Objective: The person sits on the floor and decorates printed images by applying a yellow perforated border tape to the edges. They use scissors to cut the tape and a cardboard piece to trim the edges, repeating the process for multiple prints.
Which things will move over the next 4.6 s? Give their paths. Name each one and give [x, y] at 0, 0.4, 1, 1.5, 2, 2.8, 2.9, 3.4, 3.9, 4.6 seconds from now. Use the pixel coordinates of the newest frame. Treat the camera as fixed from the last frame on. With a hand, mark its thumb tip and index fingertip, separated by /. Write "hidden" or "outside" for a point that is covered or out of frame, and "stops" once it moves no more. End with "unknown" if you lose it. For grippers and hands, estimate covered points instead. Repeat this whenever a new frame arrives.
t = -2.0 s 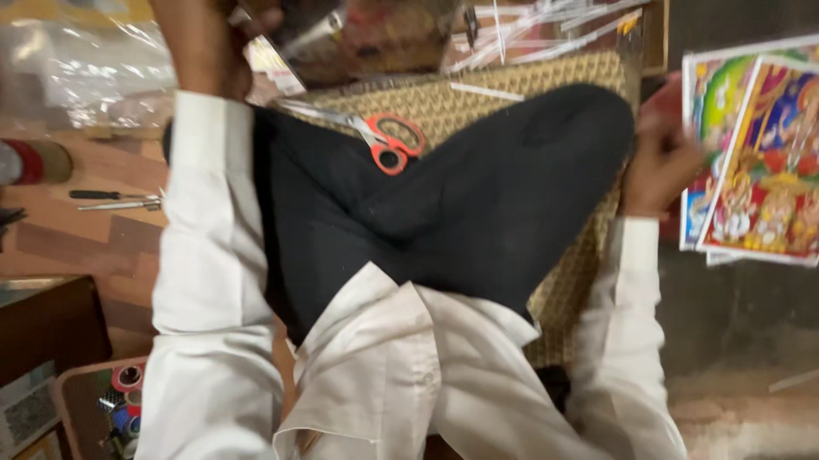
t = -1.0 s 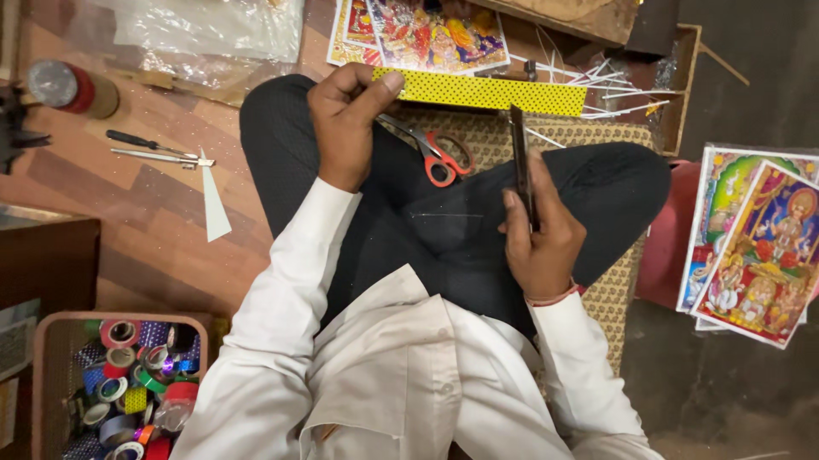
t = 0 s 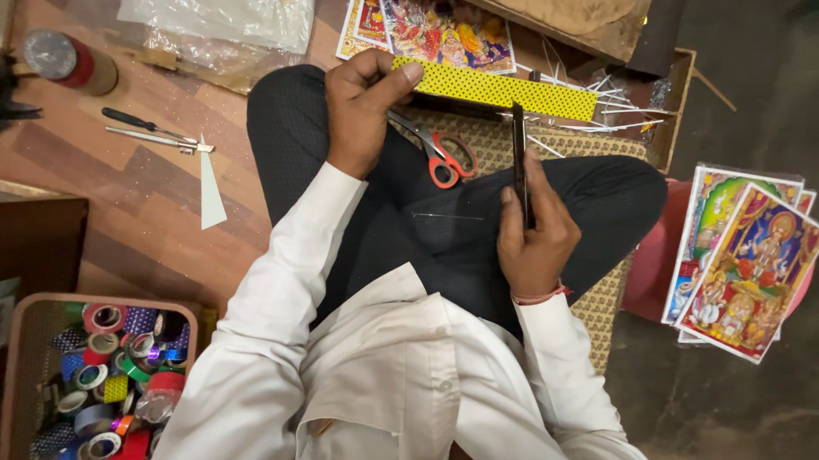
Lakshmi-Ganesha print on cardboard with yellow border: [493, 97] [492, 91] [493, 88] [485, 87] [492, 94] [487, 112] [489, 111] [493, 117] [505, 93] [461, 71]
metal utility knife: [521, 160] [522, 153] [524, 149] [532, 118] [498, 145] [489, 170] [490, 169] [503, 160] [659, 238] hidden
left hand: [413, 69]/[405, 84] [416, 61]/[405, 80] [416, 58]/[402, 81] [415, 58]/[400, 84] [414, 70]/[411, 84] [413, 95]/[410, 106] [412, 95]/[410, 106] [416, 113]/[416, 115] [417, 75]/[414, 79] [423, 44]/[417, 56]
right hand: [513, 190]/[533, 154] [516, 184]/[535, 143] [518, 177]/[538, 138] [532, 145]/[548, 98] [488, 181]/[515, 135] [475, 201]/[509, 144] [477, 200]/[511, 142] [485, 186]/[521, 125] [652, 258]/[657, 239] [482, 52]/[486, 50]

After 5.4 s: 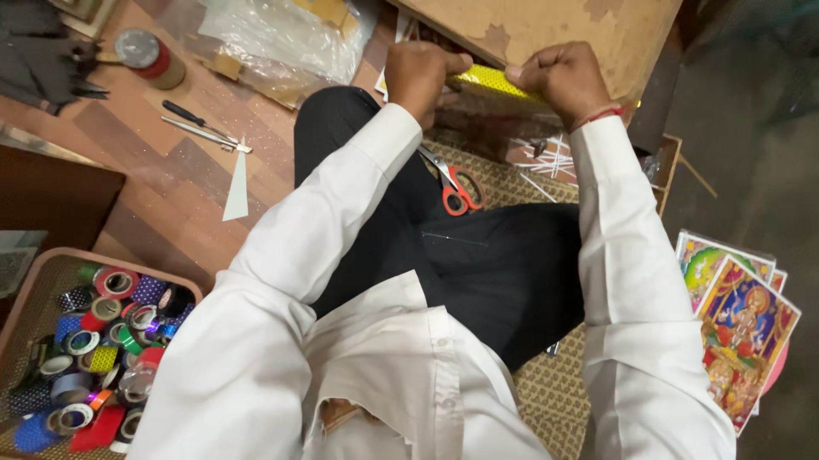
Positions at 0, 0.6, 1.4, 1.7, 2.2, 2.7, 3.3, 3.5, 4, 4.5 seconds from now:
Lakshmi-Ganesha print on cardboard with yellow border: [493, 102] [519, 118] [537, 123] [549, 123] [541, 128] [540, 124] [530, 118] [520, 121] [530, 108] [509, 108]
left hand: [464, 58]/[459, 62] [499, 119]/[511, 99] [507, 105]/[525, 88] [543, 136]/[534, 103] [575, 111]/[548, 98] [565, 104]/[545, 93] [563, 97]/[537, 73] [553, 86]/[538, 72] [518, 89]/[512, 76] [463, 69]/[472, 63]
right hand: [513, 76]/[519, 82] [519, 75]/[531, 78] [580, 136]/[582, 122] [587, 129]/[592, 112] [602, 106]/[599, 111] [604, 102]/[600, 109] [607, 86]/[615, 88] [566, 123]/[570, 103] [563, 99]/[553, 78] [592, 105]/[594, 92]

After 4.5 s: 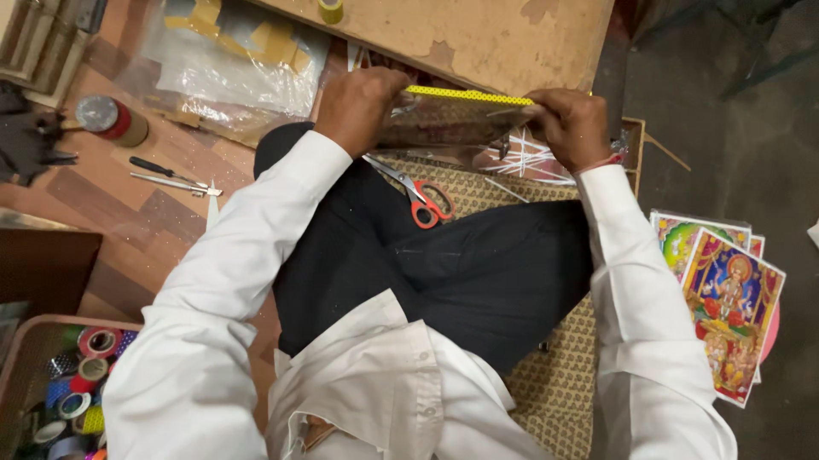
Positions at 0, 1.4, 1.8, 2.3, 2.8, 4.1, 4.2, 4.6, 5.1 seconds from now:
Lakshmi-Ganesha print on cardboard with yellow border: [450, 121] [467, 124] [464, 122] [461, 121] [451, 130] [440, 166] [463, 168] [444, 165] [448, 169]
left hand: [399, 92]/[406, 86] [458, 113]/[473, 85] [451, 108]/[475, 84] [451, 96]/[469, 63] [473, 88]/[464, 86] [459, 141]/[449, 150] [462, 165]/[454, 173] [456, 198]/[453, 193] [451, 200]/[446, 187]
right hand: [529, 107]/[529, 95] [433, 177]/[446, 172] [416, 182]/[436, 169] [432, 151]/[445, 153] [474, 113]/[483, 91] [474, 173]/[484, 166] [473, 185]/[480, 181] [470, 203]/[476, 198] [465, 207]/[472, 202]

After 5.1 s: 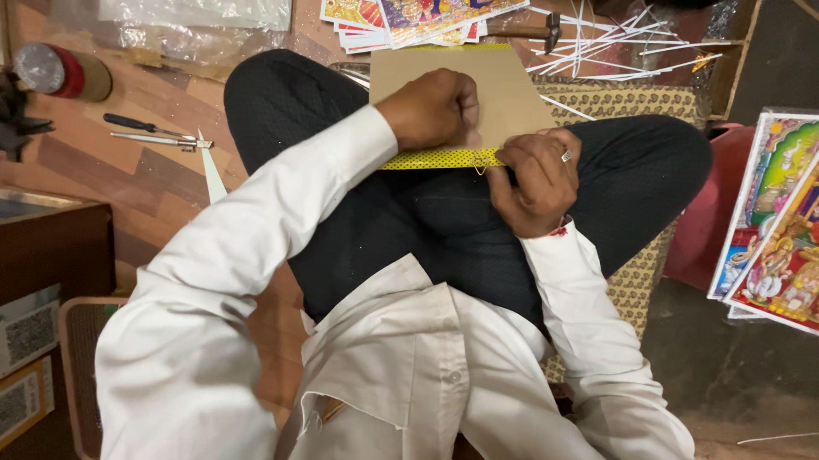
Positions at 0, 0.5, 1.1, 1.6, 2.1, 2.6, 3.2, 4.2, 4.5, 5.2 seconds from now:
Lakshmi-Ganesha print on cardboard with yellow border: [467, 102] [455, 101] [458, 103] outside outside outside outside outside stops
roll of yellow dotted tape: outside outside outside outside outside outside outside [443, 2] outside outside
left hand: [474, 141]/[467, 123] [461, 172]/[483, 143] [394, 161]/[408, 134] outside outside [365, 11]/[389, 7] outside [441, 26]/[443, 10] [450, 20]/[441, 6] outside
right hand: [492, 159]/[501, 155] [501, 156]/[515, 133] [496, 153]/[487, 147] [610, 36]/outside [598, 44]/[586, 23] [607, 51]/[581, 18] outside [464, 13]/outside [463, 3]/[466, 4] outside

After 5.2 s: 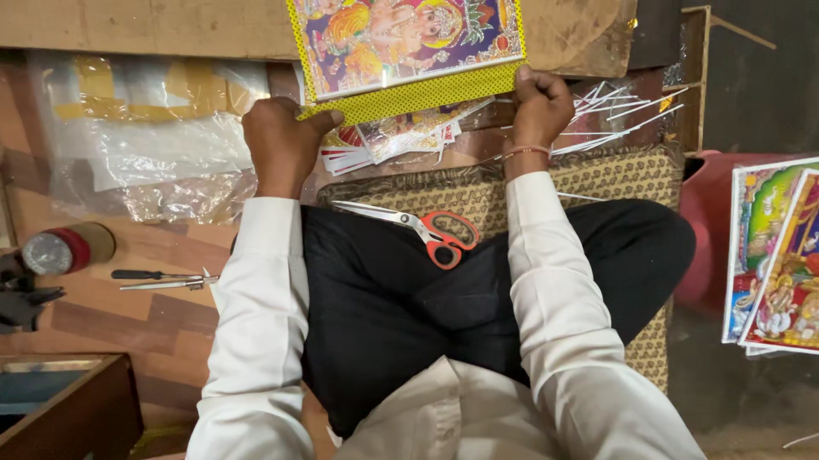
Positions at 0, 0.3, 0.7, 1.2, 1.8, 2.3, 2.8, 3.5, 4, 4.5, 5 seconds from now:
roll of yellow dotted tape: [294, 115] [297, 111] [296, 102] [294, 107] [290, 109] [289, 108] [300, 107] [290, 121] [296, 121] [306, 125] [336, 127]
left hand: [333, 117]/[298, 138] [331, 110]/[307, 98] [329, 103]/[307, 95] [333, 110]/[307, 97] [318, 103]/[300, 96] [316, 102]/[302, 97] [318, 100]/[306, 98] [310, 106]/[303, 104] [302, 103]/[305, 103] [319, 103]/[315, 104] [349, 110]/[344, 108]
right hand: [521, 66]/[525, 74] [526, 63]/[527, 74] [523, 58]/[525, 71] [526, 55]/[525, 69] [523, 55]/[527, 71] [522, 54]/[524, 71] [525, 52]/[541, 65] [405, 118]/[395, 69] [460, 120]/[491, 53] [573, 32]/[551, 28] [438, 258]/[437, 229]

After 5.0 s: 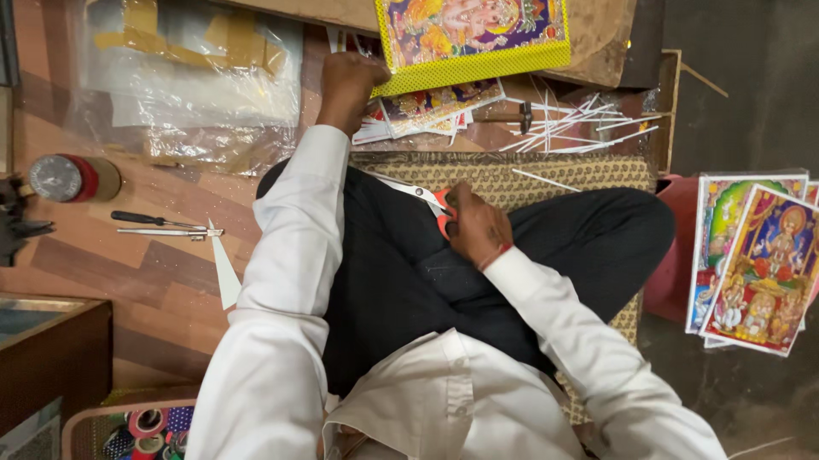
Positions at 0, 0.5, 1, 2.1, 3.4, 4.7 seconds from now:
Lakshmi-Ganesha print on cardboard with yellow border: [473, 23] [473, 23] [473, 23] [469, 11] [594, 78] [523, 141]
orange-handled scissors: [438, 203] [421, 173] [411, 150] [437, 185] stops
roll of yellow dotted tape: [374, 87] [372, 86] [375, 88] hidden [293, 7] hidden
stack of colourful deity prints: [429, 110] [429, 110] [429, 110] [429, 110] [412, 100] [383, 86]
left hand: [386, 75]/[381, 73] [382, 70]/[378, 70] [382, 72]/[376, 72] outside [427, 116]/[443, 87] [497, 126]/[498, 100]
right hand: [450, 221]/[453, 193] [425, 181]/[403, 189] [404, 162]/[391, 156] [387, 68]/[404, 55] [632, 73]/[641, 62] [594, 154]/[598, 127]

